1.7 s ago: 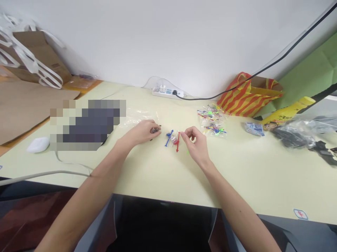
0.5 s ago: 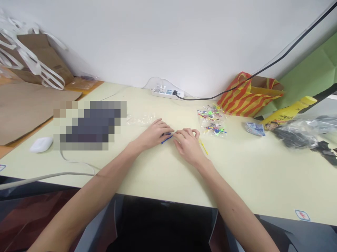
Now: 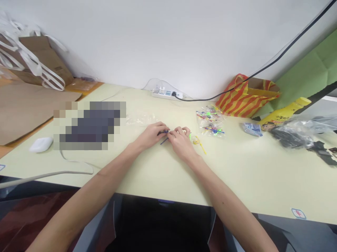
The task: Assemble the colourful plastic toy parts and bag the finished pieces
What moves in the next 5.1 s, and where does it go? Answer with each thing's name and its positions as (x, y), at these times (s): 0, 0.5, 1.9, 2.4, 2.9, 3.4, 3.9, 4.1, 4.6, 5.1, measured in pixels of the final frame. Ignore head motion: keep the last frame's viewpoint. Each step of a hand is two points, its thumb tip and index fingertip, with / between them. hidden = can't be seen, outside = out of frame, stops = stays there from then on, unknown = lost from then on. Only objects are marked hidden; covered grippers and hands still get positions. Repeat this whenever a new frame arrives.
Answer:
blue plastic toy base: (166, 131) (164, 129) (176, 133) (176, 133) (175, 134) (176, 135) (175, 136) (176, 136) (174, 130) (170, 134)
blue plastic pointer stick: (165, 140) (165, 146) (179, 132) (178, 134) (177, 136) (178, 135) (177, 137) (178, 137) (176, 131) (171, 135)
left hand: (166, 133)/(171, 132) (167, 131)/(168, 129) (176, 137)/(178, 131) (175, 137)/(176, 132) (174, 138)/(176, 133) (174, 139)/(176, 133) (175, 140)/(177, 134) (176, 140)/(177, 135) (174, 134)/(174, 128) (170, 136)/(174, 133)
right hand: (171, 138)/(168, 138) (170, 142)/(168, 144) (179, 134)/(179, 133) (178, 135)/(179, 135) (177, 137)/(178, 138) (179, 137)/(180, 138) (178, 138)/(180, 139) (178, 138)/(182, 137) (179, 134)/(183, 136) (180, 140)/(179, 137)

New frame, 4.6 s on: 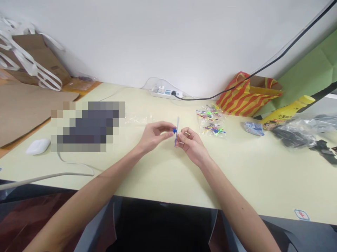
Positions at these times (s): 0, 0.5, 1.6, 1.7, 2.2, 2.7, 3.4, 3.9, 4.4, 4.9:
blue plastic toy base: (174, 130) (170, 134) hidden hidden hidden (163, 127) (163, 127) (163, 127) hidden hidden
blue plastic pointer stick: (176, 132) (171, 135) (167, 139) stops
white plastic toy base: hidden hidden (177, 135) (177, 135) (183, 130) (185, 129) (186, 128) (186, 128) (182, 131) (180, 131)
white plastic pointer stick: hidden hidden hidden hidden (180, 140) (182, 145) (174, 148) (174, 141) (175, 134) (171, 132)
left hand: (175, 134)/(175, 129) (171, 137)/(175, 133) (178, 142)/(182, 135) (177, 142)/(181, 135) (176, 137)/(180, 132) (177, 142)/(180, 143) (178, 145)/(176, 146) (176, 138)/(181, 136) (176, 134)/(180, 134) (176, 132)/(177, 132)
right hand: (180, 134)/(183, 137) (180, 140)/(180, 138) (177, 138)/(180, 134) (178, 138)/(180, 133) (183, 132)/(186, 129) (187, 130)/(189, 127) (187, 130)/(189, 127) (188, 129)/(190, 127) (184, 133)/(184, 129) (183, 133)/(182, 129)

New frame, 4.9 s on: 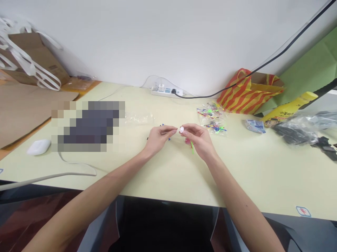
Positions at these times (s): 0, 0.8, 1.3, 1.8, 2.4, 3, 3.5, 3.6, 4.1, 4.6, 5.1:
white plastic toy base: (181, 130) (179, 131) (179, 130) (181, 128) (182, 128) (182, 127) (176, 129) (176, 131) (173, 131) (174, 128) hidden
white plastic pointer stick: (172, 131) (172, 130) (177, 131) (179, 130) (180, 129) (180, 129) (174, 133) (174, 131) (177, 136) (177, 133) hidden
red plastic toy base: (187, 141) (187, 141) (187, 141) (187, 141) (187, 141) (187, 141) (187, 141) (187, 141) (187, 139) (184, 136) (195, 124)
left hand: (177, 131)/(178, 131) (178, 131)/(176, 128) (177, 132)/(178, 130) (179, 133)/(182, 129) (178, 135)/(182, 129) (178, 134)/(181, 129) (179, 132)/(177, 128) (178, 133)/(179, 131) (173, 134)/(178, 132) (173, 132)/(176, 132) (179, 141)/(181, 142)
right hand: (184, 132)/(183, 128) (181, 134)/(180, 129) (181, 133)/(181, 129) (183, 132)/(184, 127) (184, 132)/(184, 129) (183, 131)/(184, 128) (198, 123)/(193, 122) (197, 124)/(194, 126) (185, 143)/(188, 144) (187, 135)/(186, 137) (197, 124)/(198, 125)

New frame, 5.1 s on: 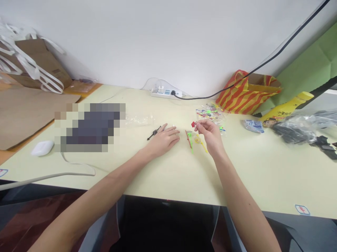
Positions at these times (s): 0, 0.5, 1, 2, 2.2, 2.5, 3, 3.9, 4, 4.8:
red plastic toy base: (193, 124) (181, 135) (177, 132) (173, 128) (174, 128) (178, 134) stops
red plastic pointer stick: (189, 139) (187, 136) (186, 134) (185, 132) (184, 133) stops
left hand: (178, 141)/(181, 142) (181, 140)/(184, 135) (177, 134)/(177, 135) (177, 133)/(176, 127) (177, 132)/(177, 126) (179, 135)/(179, 130) (179, 136)/(180, 132) (180, 139)/(180, 133) (180, 139)/(180, 133) (180, 137)/(180, 131)
right hand: (196, 124)/(196, 125) (183, 134)/(182, 137) (188, 138)/(190, 142) (182, 135)/(183, 134) (182, 135)/(182, 135) (182, 135)/(183, 135) (183, 135)/(184, 134) (181, 137)/(183, 137) (181, 137)/(183, 137) (182, 133)/(184, 136)

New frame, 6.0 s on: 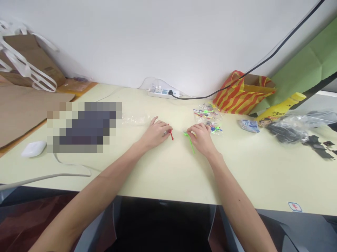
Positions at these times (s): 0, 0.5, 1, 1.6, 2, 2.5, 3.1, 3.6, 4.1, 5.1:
green plastic toy base: (186, 134) (186, 134) (182, 136) (176, 131) (177, 130) (176, 130) (176, 131) (175, 130) (175, 129) (179, 131)
green plastic pointer stick: (191, 144) (191, 144) (189, 141) (188, 139) (187, 138) (182, 138) (182, 138) (183, 134) (183, 130) (181, 132)
left hand: (170, 134)/(174, 132) (175, 134)/(179, 127) (180, 138)/(184, 135) (177, 134)/(180, 129) (178, 134)/(180, 128) (178, 135)/(177, 129) (178, 135)/(177, 131) (177, 134)/(177, 129) (176, 134)/(179, 129) (181, 136)/(180, 130)
right hand: (190, 133)/(187, 135) (188, 132)/(184, 134) (183, 132)/(183, 134) (189, 140)/(189, 140) (190, 140)/(187, 140) (183, 140)/(184, 139) (185, 139)/(185, 142) (186, 130)/(185, 132) (184, 130)/(184, 130) (182, 133)/(182, 133)

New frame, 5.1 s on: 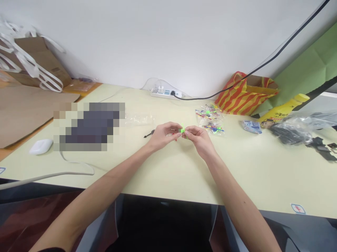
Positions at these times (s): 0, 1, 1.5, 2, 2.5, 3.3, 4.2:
yellow plastic toy base: hidden hidden (198, 143) (192, 142) (185, 139) (182, 135) (183, 133)
yellow plastic pointer stick: hidden hidden hidden hidden (203, 149) (198, 139) (202, 145)
left hand: (183, 135)/(182, 130) (183, 135)/(183, 129) (181, 133)/(183, 130) (180, 135)/(185, 128) (187, 141)/(192, 138) (183, 137)/(186, 136) (182, 136)/(185, 134)
right hand: (185, 132)/(185, 132) (182, 133)/(182, 138) (196, 131)/(200, 134) (193, 142)/(193, 142) (189, 137)/(192, 132) (206, 146)/(204, 147) (201, 143)/(203, 141)

